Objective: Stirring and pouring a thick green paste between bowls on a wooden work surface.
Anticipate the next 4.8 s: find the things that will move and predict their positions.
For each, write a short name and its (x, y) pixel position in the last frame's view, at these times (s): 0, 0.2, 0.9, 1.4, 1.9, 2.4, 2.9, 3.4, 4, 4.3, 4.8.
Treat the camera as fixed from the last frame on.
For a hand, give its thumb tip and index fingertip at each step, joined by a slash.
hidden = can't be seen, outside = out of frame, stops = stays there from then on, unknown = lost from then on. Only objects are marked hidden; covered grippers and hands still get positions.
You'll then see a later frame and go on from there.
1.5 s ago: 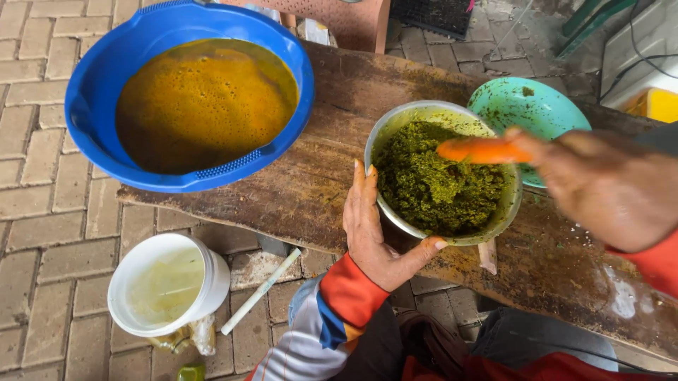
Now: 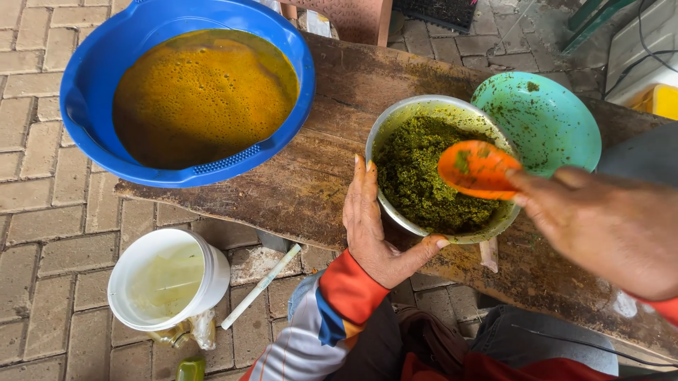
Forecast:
orange plastic spoon: (489, 173) (464, 187) (445, 177) (475, 182) (460, 166) (501, 207) (449, 197) (441, 192) (470, 190) (438, 199) (425, 183)
left hand: (441, 242)/(365, 167) (439, 241)/(363, 168) (435, 233)/(357, 160) (438, 241)/(363, 168) (440, 246)/(362, 171) (443, 246)/(362, 169) (439, 244)/(353, 164) (437, 239)/(355, 161) (441, 244)/(355, 166) (442, 244)/(358, 166) (433, 229)/(361, 166)
right hand: (521, 215)/(512, 173) (494, 219)/(495, 196) (463, 192)/(487, 207) (509, 194)/(512, 201) (483, 192)/(502, 198) (536, 203)/(512, 177) (468, 179)/(493, 180) (473, 182)/(482, 180) (501, 189)/(524, 186) (475, 193)/(500, 201) (463, 178)/(471, 180)

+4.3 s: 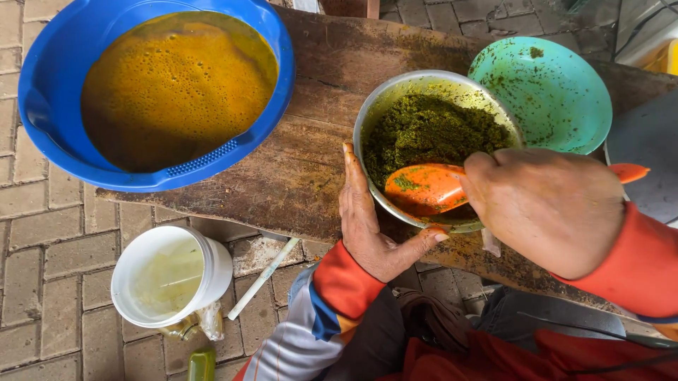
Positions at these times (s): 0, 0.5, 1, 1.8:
orange plastic spoon: (436, 188) (423, 170) (455, 167) (401, 144)
left hand: (442, 236)/(349, 158) (432, 220)/(353, 158) (442, 235)/(348, 163) (437, 221)/(349, 155)
right hand: (476, 181)/(503, 189) (463, 164)/(472, 165) (492, 160)/(525, 172) (443, 133)/(454, 139)

